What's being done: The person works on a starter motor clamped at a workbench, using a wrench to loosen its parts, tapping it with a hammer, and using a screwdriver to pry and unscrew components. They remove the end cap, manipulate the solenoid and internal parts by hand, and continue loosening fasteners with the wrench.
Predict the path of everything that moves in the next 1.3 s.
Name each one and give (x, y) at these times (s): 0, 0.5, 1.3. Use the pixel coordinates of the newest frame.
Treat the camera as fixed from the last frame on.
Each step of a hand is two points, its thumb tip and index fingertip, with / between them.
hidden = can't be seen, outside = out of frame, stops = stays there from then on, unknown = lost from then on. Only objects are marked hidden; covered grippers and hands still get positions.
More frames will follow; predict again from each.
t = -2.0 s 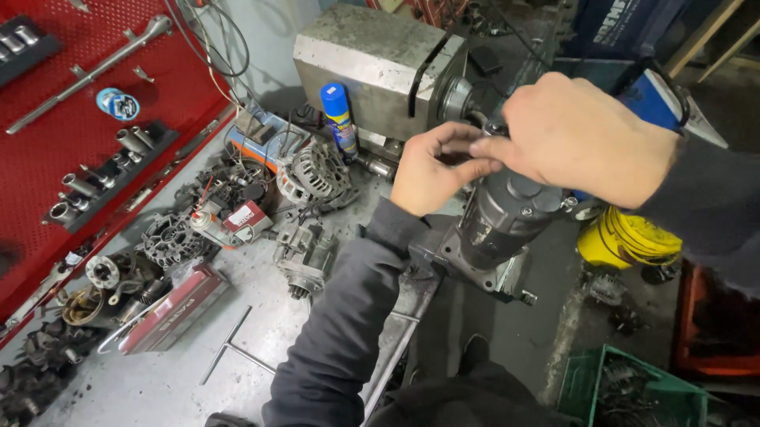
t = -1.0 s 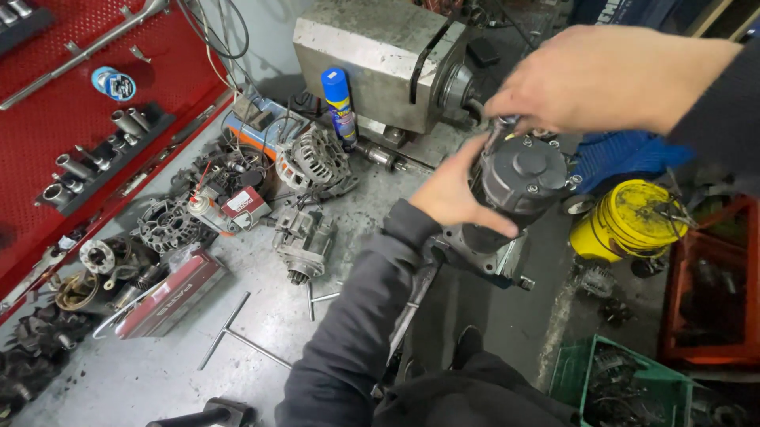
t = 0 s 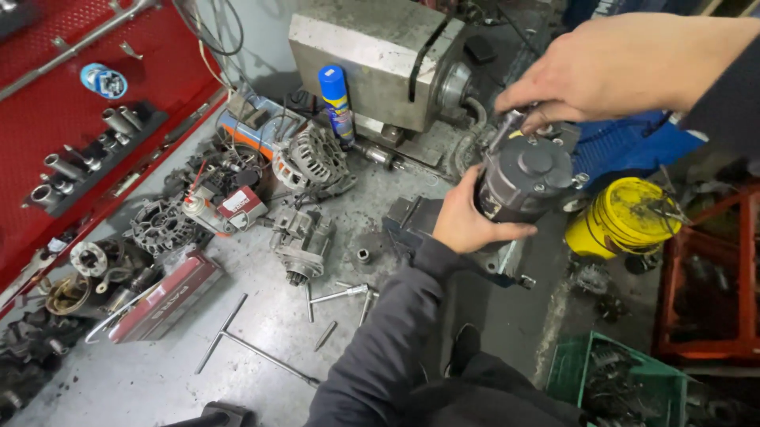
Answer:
left hand: (529, 229)/(493, 159) (536, 231)/(499, 163) (412, 185)/(441, 170)
right hand: (532, 130)/(500, 100) (551, 122)/(514, 104) (500, 125)/(504, 108)

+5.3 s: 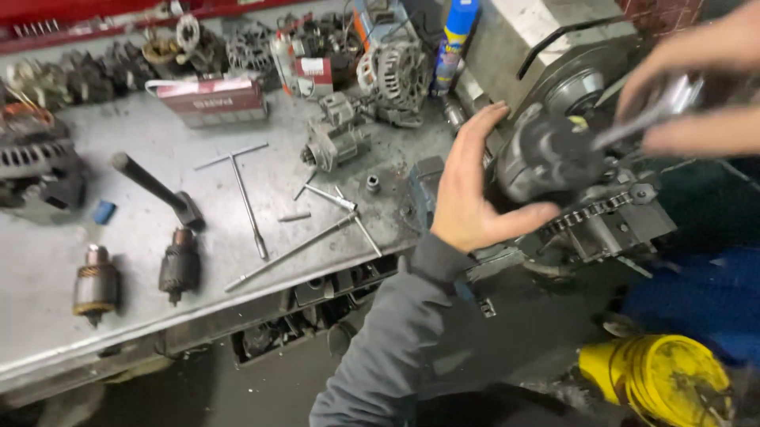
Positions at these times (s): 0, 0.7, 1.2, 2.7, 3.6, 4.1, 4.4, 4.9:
chrome ratchet wrench with socket: (673, 98) (609, 164) (586, 178) (586, 240) (598, 231) (588, 219) (553, 221) (579, 168)
left hand: (551, 210)/(499, 117) (565, 206)/(580, 162) (577, 196)/(576, 123) (554, 203)/(591, 124) (557, 212)/(607, 124) (558, 201)/(601, 105) (559, 206)/(589, 139) (562, 214)/(594, 131)
right hand: (706, 176)/(670, 141) (586, 196)/(593, 172) (609, 191)/(597, 158) (580, 291)/(605, 270) (580, 273)/(630, 279) (562, 245)/(605, 280) (524, 236)/(547, 286) (604, 136)/(577, 139)

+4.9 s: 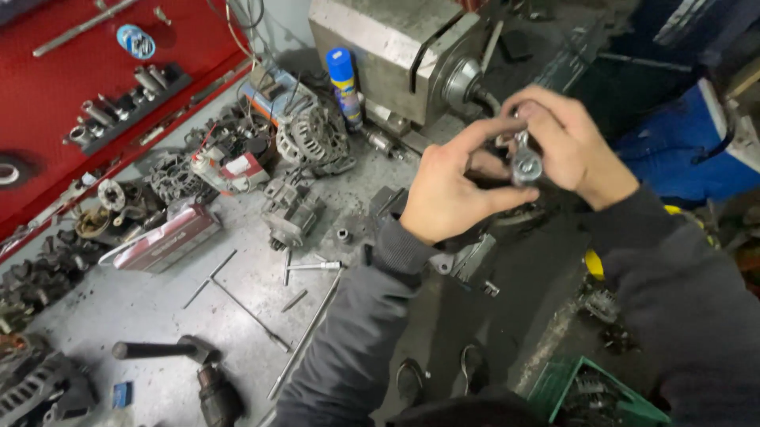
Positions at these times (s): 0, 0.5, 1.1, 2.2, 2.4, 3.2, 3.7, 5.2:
chrome ratchet wrench with socket: (521, 142) (547, 195) (519, 164) (533, 187) (539, 194) (494, 155) (516, 210) (485, 182)
left hand: (531, 198)/(520, 122) (514, 184)/(506, 117) (513, 188)/(484, 139) (631, 243)/(590, 210) (578, 272)/(558, 245) (471, 155)/(479, 129) (522, 231)/(488, 235) (482, 206)/(465, 206)
right hand: (527, 109)/(507, 119) (551, 204)/(568, 218) (499, 196)/(508, 153) (517, 169)/(506, 166) (518, 167)/(506, 157) (509, 187)/(527, 149) (519, 205)/(505, 172) (500, 164)/(525, 158)

